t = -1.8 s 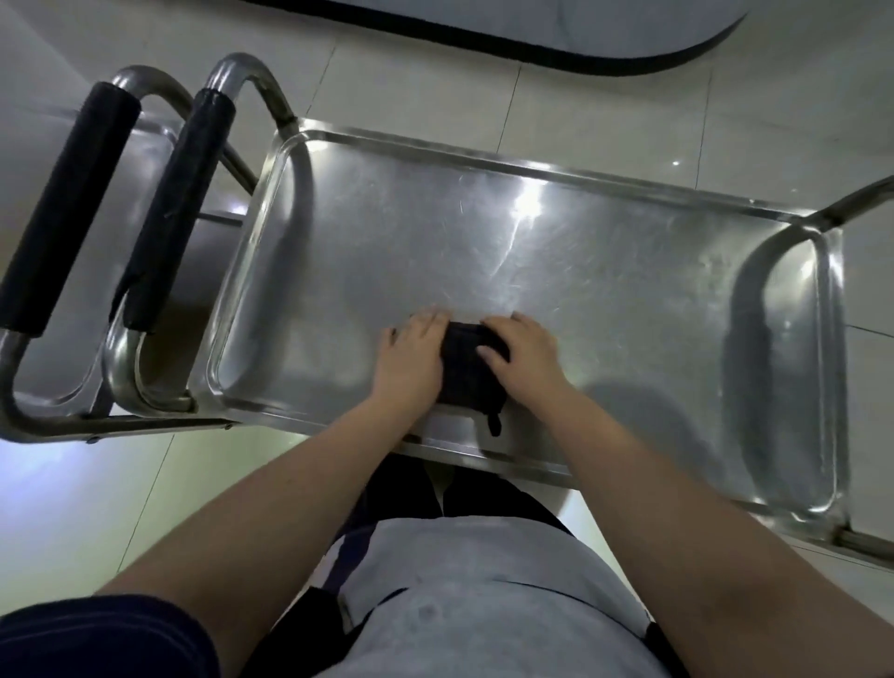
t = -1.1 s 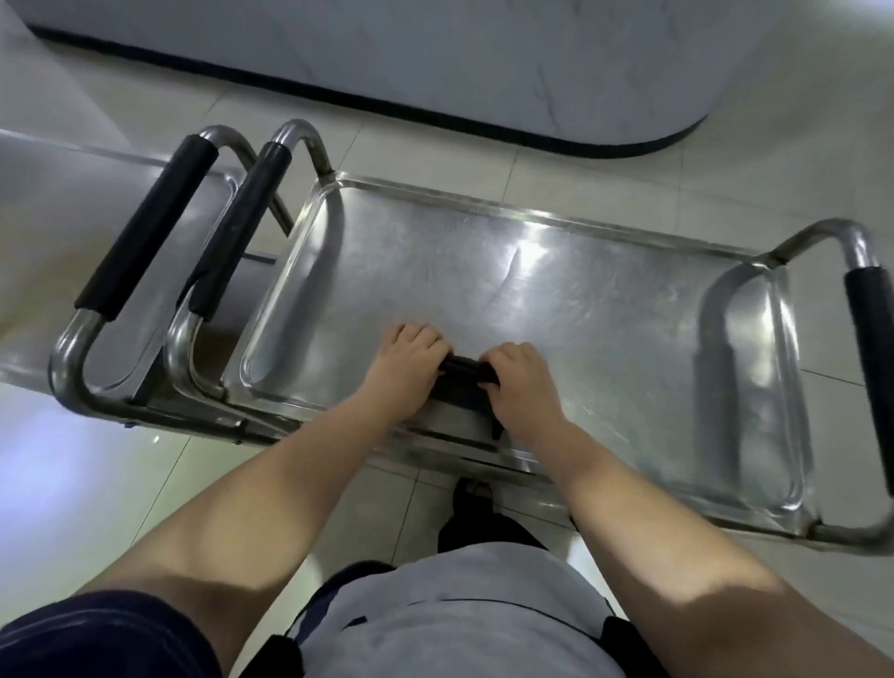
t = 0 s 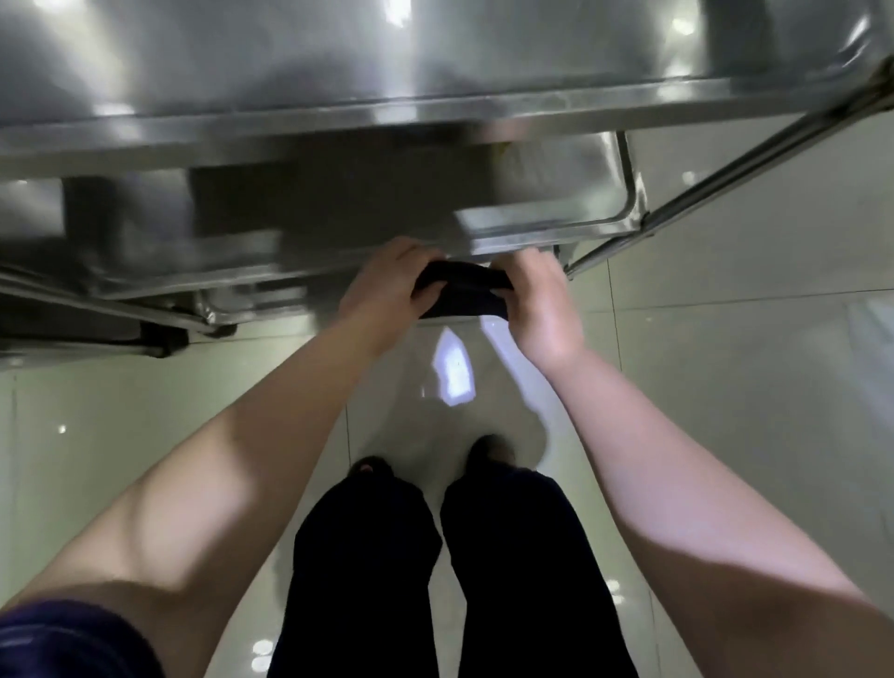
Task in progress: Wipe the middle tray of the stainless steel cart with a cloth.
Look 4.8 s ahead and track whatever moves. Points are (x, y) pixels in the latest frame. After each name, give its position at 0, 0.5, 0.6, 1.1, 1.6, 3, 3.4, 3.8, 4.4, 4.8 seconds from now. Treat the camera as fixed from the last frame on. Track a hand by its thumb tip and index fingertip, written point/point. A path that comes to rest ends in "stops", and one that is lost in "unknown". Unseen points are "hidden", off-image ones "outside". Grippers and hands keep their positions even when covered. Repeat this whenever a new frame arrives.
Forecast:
dark folded cloth: (464, 288) (479, 218) (475, 218) (472, 93) (478, 193) (550, 122) (523, 160) (485, 196) (592, 206) (524, 214)
left hand: (432, 285)/(437, 258) (447, 177)/(440, 167) (421, 148)/(413, 129) (400, 121)/(392, 87) (399, 124)/(393, 89) (394, 130)/(390, 94) (395, 131)/(392, 97) stops
right hand: (523, 298)/(503, 285) (499, 187)/(486, 155) (474, 196)/(467, 157) (441, 85)/(446, 47) (458, 205)/(445, 173) (523, 117)/(531, 82) (500, 166)/(498, 131) (463, 210)/(454, 173) (568, 204)/(580, 170) (499, 225)/(498, 188)

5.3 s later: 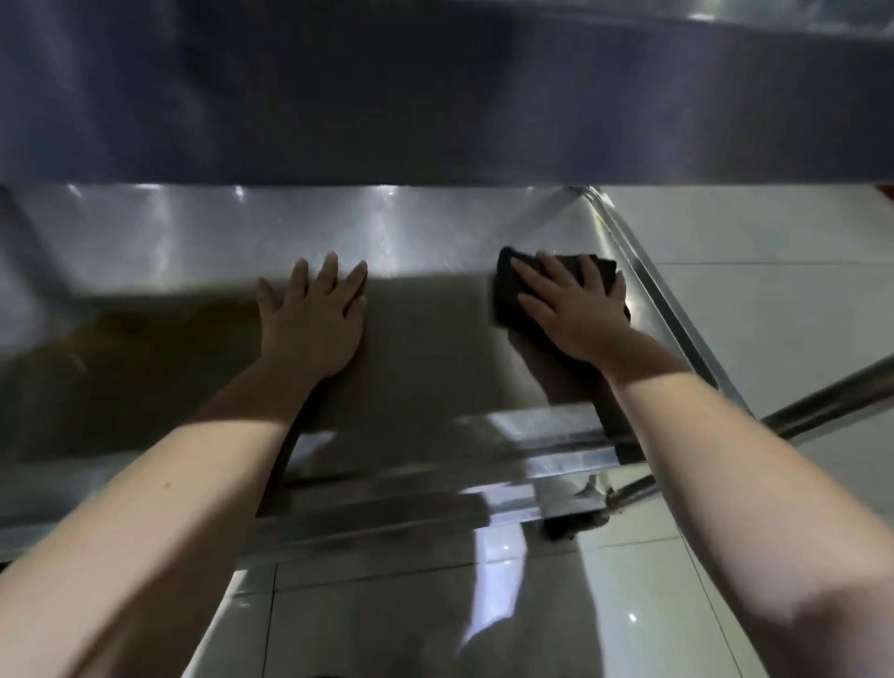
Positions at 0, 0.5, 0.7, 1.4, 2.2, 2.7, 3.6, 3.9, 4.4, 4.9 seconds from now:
dark folded cloth: (556, 291) (577, 260) (623, 364) (622, 327) (428, 229) (456, 335) (548, 293) (451, 380) (444, 419) (405, 425)
right hand: (521, 284)/(516, 247) (556, 261)/(543, 237) (614, 381)/(591, 335) (606, 341)/(587, 305) (388, 238)/(389, 206) (426, 338)/(410, 292) (539, 294)/(535, 256) (418, 410)/(399, 356) (430, 441)/(413, 387) (352, 449)/(346, 384)

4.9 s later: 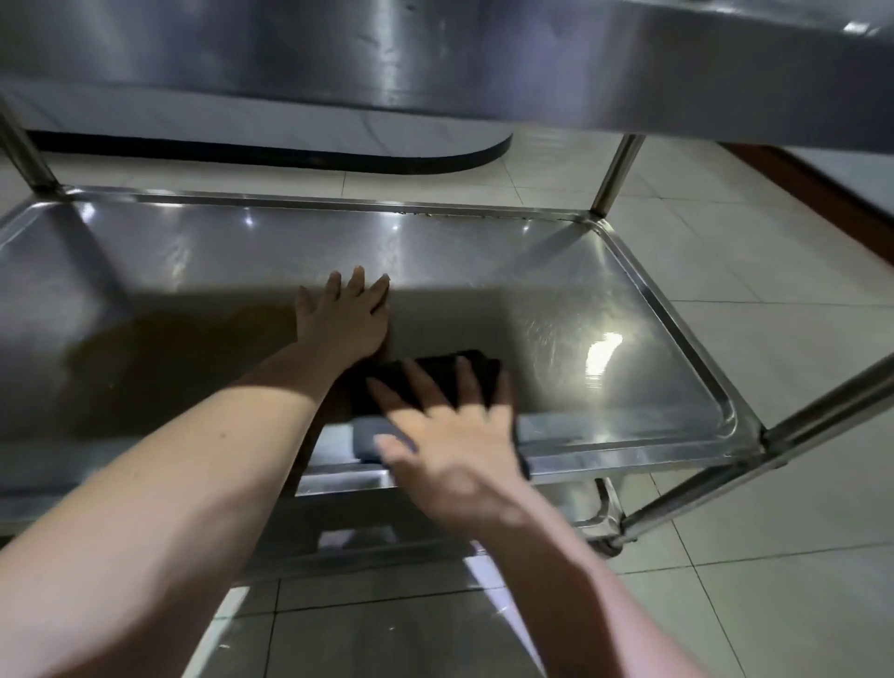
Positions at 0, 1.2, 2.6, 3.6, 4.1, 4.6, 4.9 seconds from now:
dark folded cloth: (433, 412) (312, 320) (294, 305) (220, 252) (88, 417) (201, 264) (154, 315)
left hand: (382, 302)/(384, 275) (361, 314)/(343, 271) (336, 311)/(329, 264) (265, 250)/(250, 216) (134, 436)/(148, 356) (261, 256)/(239, 227) (204, 320)/(196, 274)
right hand: (384, 432)/(378, 374) (386, 299)/(390, 268) (380, 301)/(382, 268) (271, 302)/(278, 265) (268, 308)/(279, 271) stops

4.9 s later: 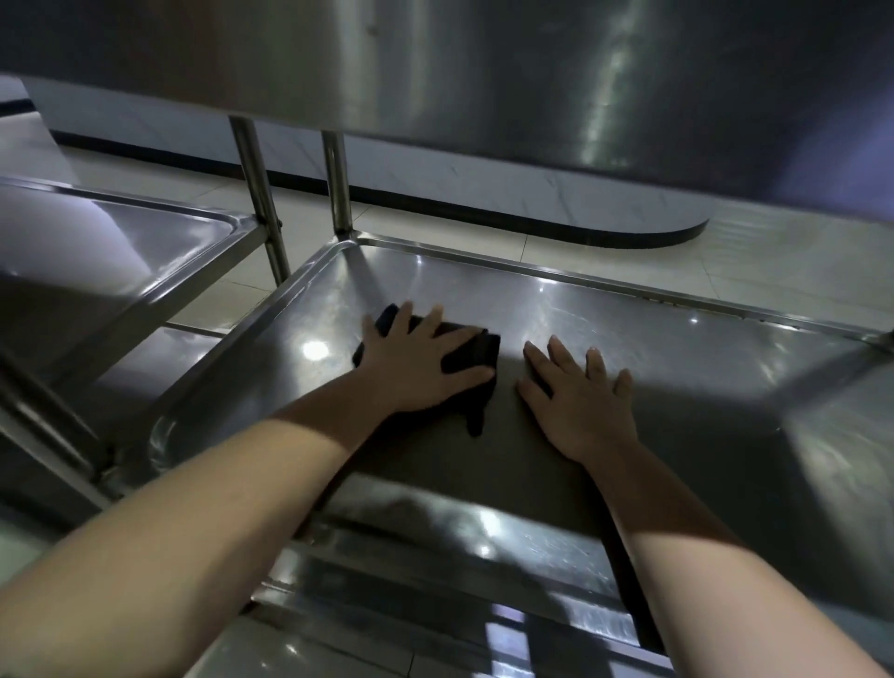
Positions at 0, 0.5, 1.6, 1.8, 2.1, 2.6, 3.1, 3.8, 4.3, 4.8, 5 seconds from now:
dark folded cloth: (433, 359) (298, 441) (272, 427) (343, 325) (344, 317) (247, 457) (469, 496) (416, 306) (352, 296) (363, 320) (367, 343)
left hand: (481, 377)/(468, 328) (351, 451)/(353, 379) (332, 427)/(334, 363) (391, 328)/(378, 290) (390, 321)/(379, 286) (291, 483)/(303, 397) (553, 551)/(528, 443) (480, 314)/(454, 278) (401, 299)/(370, 267) (407, 323)/(385, 285) (443, 360)/(423, 313)
right hand: (523, 378)/(530, 343) (408, 357)/(421, 321) (415, 375)/(428, 334) (416, 377)/(430, 336) (416, 372)/(430, 333) (434, 383)/(444, 345) (528, 403)/(533, 360) (523, 400)/(532, 357) stops

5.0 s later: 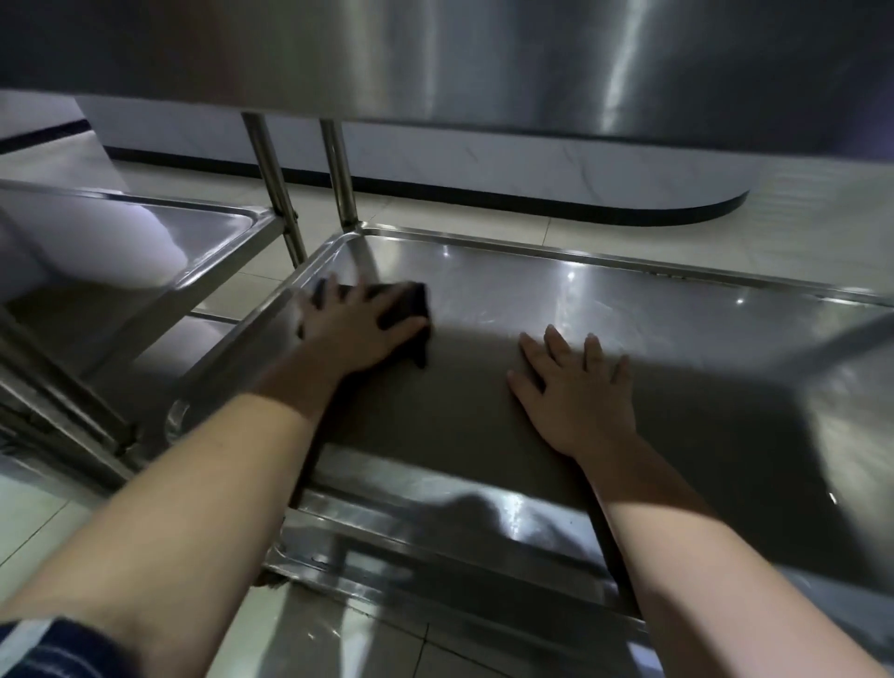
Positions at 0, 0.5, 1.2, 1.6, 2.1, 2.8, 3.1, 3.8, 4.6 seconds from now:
dark folded cloth: (367, 320) (429, 392) (464, 474) (618, 461) (555, 305) (616, 344) (437, 329) (538, 399) (812, 536)
left hand: (438, 333)/(422, 291) (483, 409)/(473, 346) (520, 514)/(515, 422) (695, 493)/(674, 402) (623, 307)/(582, 273) (679, 364)/(644, 315) (504, 331)/(459, 294) (653, 423)/(591, 357) (792, 490)/(758, 451)
right hand: (513, 371)/(526, 332) (515, 366)/(525, 328) (584, 352)/(581, 318) (700, 377)/(706, 342) (695, 374)/(701, 339) (697, 374)/(700, 340) (816, 418)/(821, 379) (818, 425)/(826, 384) (837, 515)/(829, 463)

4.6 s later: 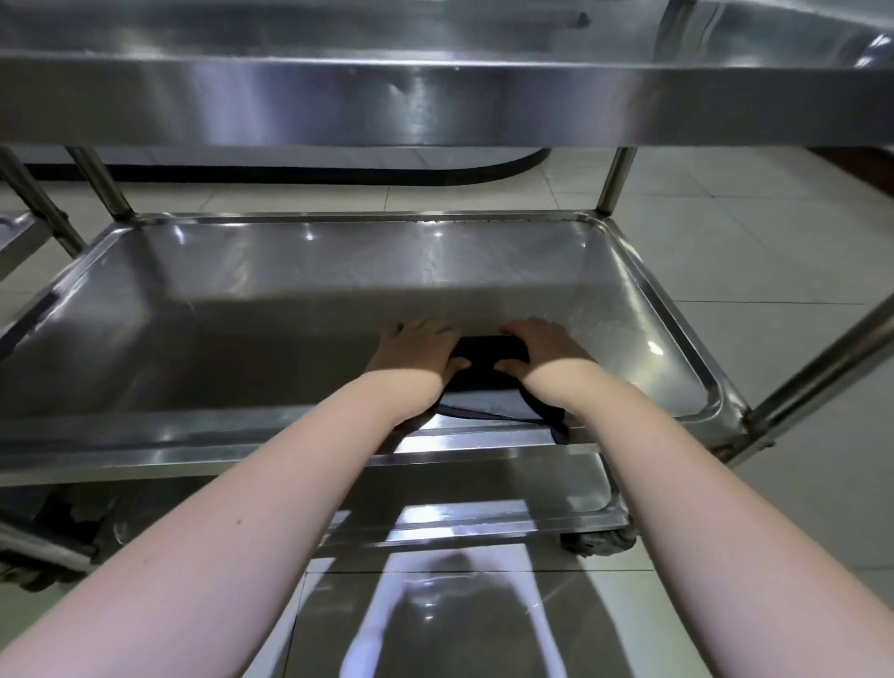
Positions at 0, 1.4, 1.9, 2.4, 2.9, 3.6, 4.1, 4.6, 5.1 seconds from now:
dark folded cloth: (489, 377) (533, 519) (530, 489) (501, 393) (505, 469) (553, 387) (555, 389) (557, 397) (558, 446)
left hand: (466, 350)/(457, 333) (517, 490)/(518, 482) (452, 441)/(445, 416) (444, 440)/(443, 413) (444, 441)/(444, 413) (446, 441)/(442, 414) (444, 441)/(429, 414) (444, 441)/(431, 413) (412, 437)/(408, 413)
right hand: (497, 359)/(501, 330) (549, 493)/(545, 478) (505, 494)/(502, 460) (477, 396)/(477, 375) (482, 474)/(475, 445) (527, 385)/(532, 367) (538, 387)/(544, 368) (527, 397)/(533, 376) (532, 441)/(541, 417)

